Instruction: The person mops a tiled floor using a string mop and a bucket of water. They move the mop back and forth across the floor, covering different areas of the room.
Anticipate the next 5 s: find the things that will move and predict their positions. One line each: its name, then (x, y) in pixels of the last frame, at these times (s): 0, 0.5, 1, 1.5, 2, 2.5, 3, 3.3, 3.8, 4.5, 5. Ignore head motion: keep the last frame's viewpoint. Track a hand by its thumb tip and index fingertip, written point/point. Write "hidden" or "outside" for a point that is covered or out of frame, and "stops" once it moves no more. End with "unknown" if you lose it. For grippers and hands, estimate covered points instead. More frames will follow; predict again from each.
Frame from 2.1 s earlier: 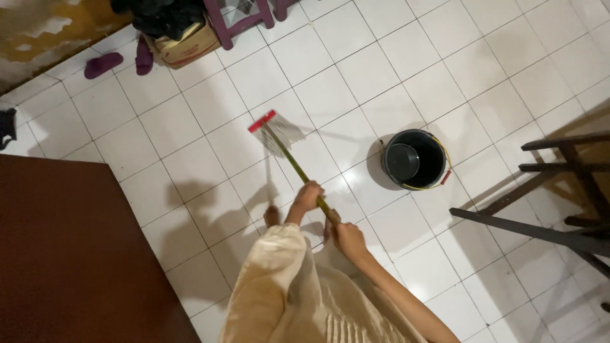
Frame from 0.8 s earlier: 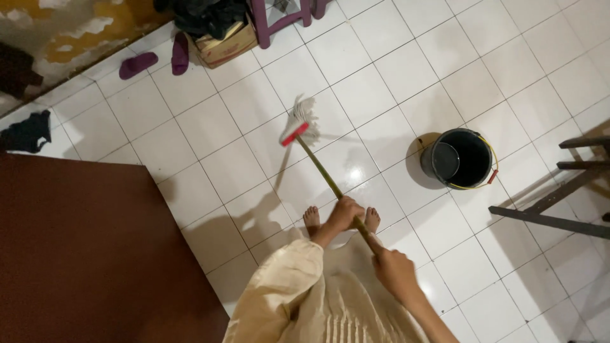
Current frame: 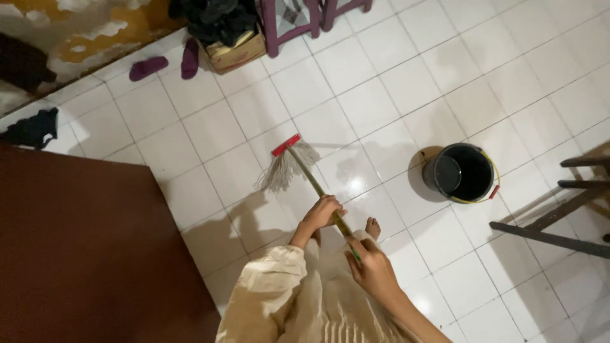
string mop with red head and green handle: (311, 178) (302, 166) (306, 173) (304, 177) (290, 158) (301, 177) (305, 175) (331, 220) (336, 234) (313, 201) (358, 268)
left hand: (347, 212)/(335, 218) (332, 209)/(329, 210) (344, 205)/(330, 214) (350, 204)/(342, 215) (321, 192)/(314, 194) (331, 213)/(329, 212) (338, 203)/(328, 204) (378, 250)/(362, 254) (365, 248)/(365, 259) (351, 216)/(338, 226) (410, 265)/(391, 277)
right hand: (349, 254)/(343, 238) (324, 234)/(338, 247) (329, 245)/(342, 255) (338, 246)/(360, 260) (308, 218)/(320, 229) (324, 239)/(335, 252) (327, 231)/(338, 245) (371, 292)/(387, 306) (367, 310)/(383, 317) (340, 262)/(355, 278) outside

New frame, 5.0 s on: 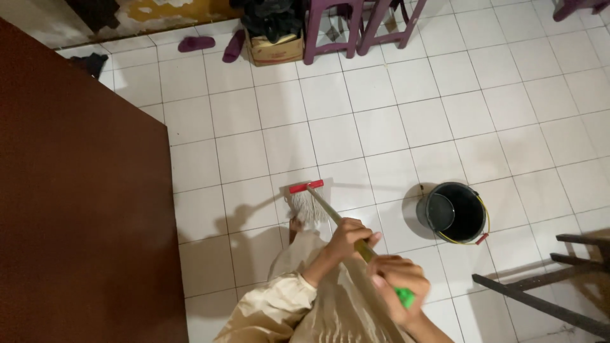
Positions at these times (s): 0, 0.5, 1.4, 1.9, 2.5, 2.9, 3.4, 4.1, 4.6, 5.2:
string mop with red head and green handle: (331, 212) (311, 177) (337, 220) (329, 222) (296, 204) (288, 223) (290, 207) (319, 212) (365, 262) (337, 223)
left hand: (380, 233)/(359, 244) (334, 208)/(327, 217) (375, 249)/(360, 260) (351, 239)/(340, 249) (319, 237)/(306, 245) (311, 263)/(302, 266) (316, 238)/(303, 242) (338, 245)/(329, 249) (400, 270)/(384, 285) (359, 249)/(351, 256)
right hand: (372, 277)/(390, 293) (321, 233)/(333, 247) (361, 287)/(374, 306) (337, 272)/(344, 291) (288, 269)/(297, 288) (280, 296)/(288, 313) (281, 267)/(291, 286) (322, 285)/(329, 298) outside (349, 290)/(356, 303)

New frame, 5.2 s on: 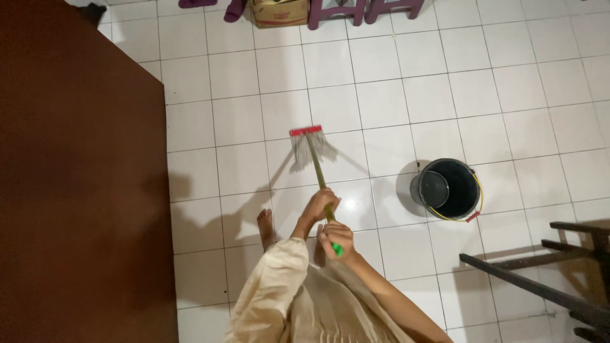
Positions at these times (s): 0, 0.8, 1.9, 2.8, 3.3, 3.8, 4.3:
string mop with red head and green handle: (319, 173) (326, 165) (311, 149) (311, 148) (313, 152) stops
left hand: (341, 204)/(332, 211) (348, 199)/(342, 202) (324, 164)/(322, 162) (330, 169)/(327, 167) (330, 170)/(326, 169) (321, 162)/(319, 160) (322, 168)/(320, 168)
right hand: (322, 232)/(329, 247) (334, 223)/(342, 238) (280, 318)/(300, 296) (304, 269)/(302, 269) (266, 257)/(278, 255) (300, 294)/(303, 294) (273, 257)/(258, 258)

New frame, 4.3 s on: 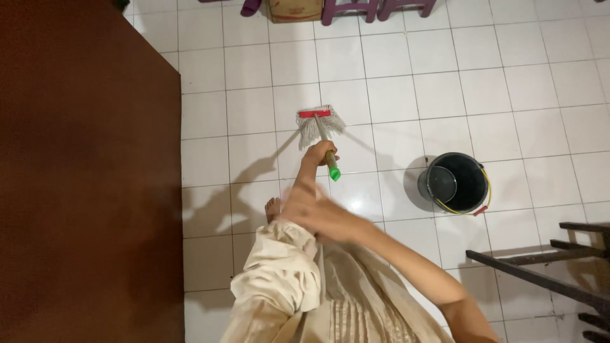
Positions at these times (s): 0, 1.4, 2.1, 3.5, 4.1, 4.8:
string mop with red head and green handle: (323, 136) (322, 134) (329, 143) (311, 135) (362, 216) (388, 233)
left hand: (333, 150)/(331, 151) (334, 148)/(333, 148) (341, 178)/(341, 177) (331, 179)/(321, 180) (386, 265)/(375, 265) (405, 277)/(399, 282)
right hand: (289, 216)/(273, 221) (293, 301)/(288, 278) (333, 198)/(335, 175) (307, 194)/(315, 186) (386, 297)/(381, 288) (425, 327)/(421, 296)

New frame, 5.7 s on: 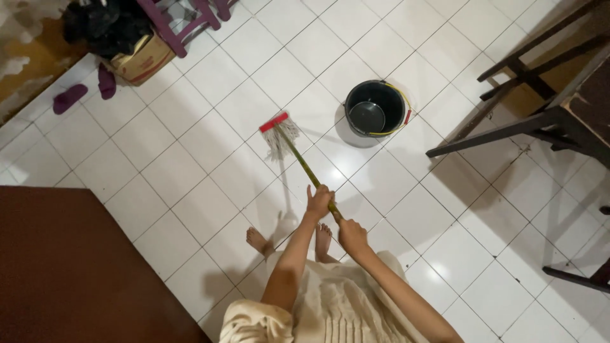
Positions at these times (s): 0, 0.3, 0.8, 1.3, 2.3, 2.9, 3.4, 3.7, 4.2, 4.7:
string mop with red head and green handle: (305, 167) (332, 189) (311, 163) (313, 188) (307, 191) (321, 179) (357, 229) (348, 187) (387, 248) (346, 200)
left hand: (331, 205)/(333, 201) (379, 231)/(366, 231) (338, 191)/(330, 199) (344, 235)/(330, 240) (322, 244)/(319, 244) (337, 230)/(332, 232) (366, 279)/(370, 283) (357, 230)/(353, 232) (433, 311)/(406, 308) (356, 246)/(350, 246)
right hand: (341, 230)/(333, 213) (387, 261)/(372, 244) (344, 225)/(332, 207) (346, 271)/(338, 257) (310, 266)/(311, 246) (334, 263)/(329, 238) (379, 320)/(375, 287) (366, 266)/(359, 238) outside/(443, 340) (350, 274)/(353, 251)

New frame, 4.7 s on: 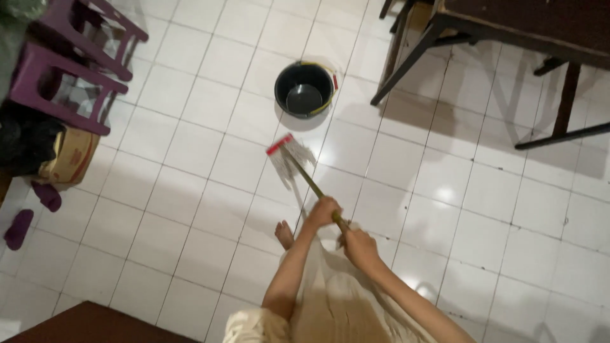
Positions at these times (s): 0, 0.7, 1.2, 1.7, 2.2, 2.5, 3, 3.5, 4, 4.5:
string mop with red head and green handle: (310, 181) (326, 192) (321, 190) (344, 196) (375, 197) (420, 208) (378, 166) (395, 194) (384, 174) (427, 206)
left hand: (342, 216)/(337, 218) (359, 235)/(343, 240) (349, 239)/(344, 239) (354, 250)/(352, 250) (402, 235)/(391, 235) (468, 245)/(439, 254) (383, 200)/(382, 201) (424, 232)/(403, 234) (395, 214)/(395, 214) (458, 225)/(441, 237)
right hand: (344, 242)/(337, 221) (359, 265)/(349, 236) (354, 274)/(342, 245) (359, 278)/(360, 249) (419, 266)/(411, 246) (493, 306)/(481, 280) (398, 225)/(397, 215) (437, 262)/(420, 234) (419, 236)/(415, 235) (481, 265)/(482, 250)

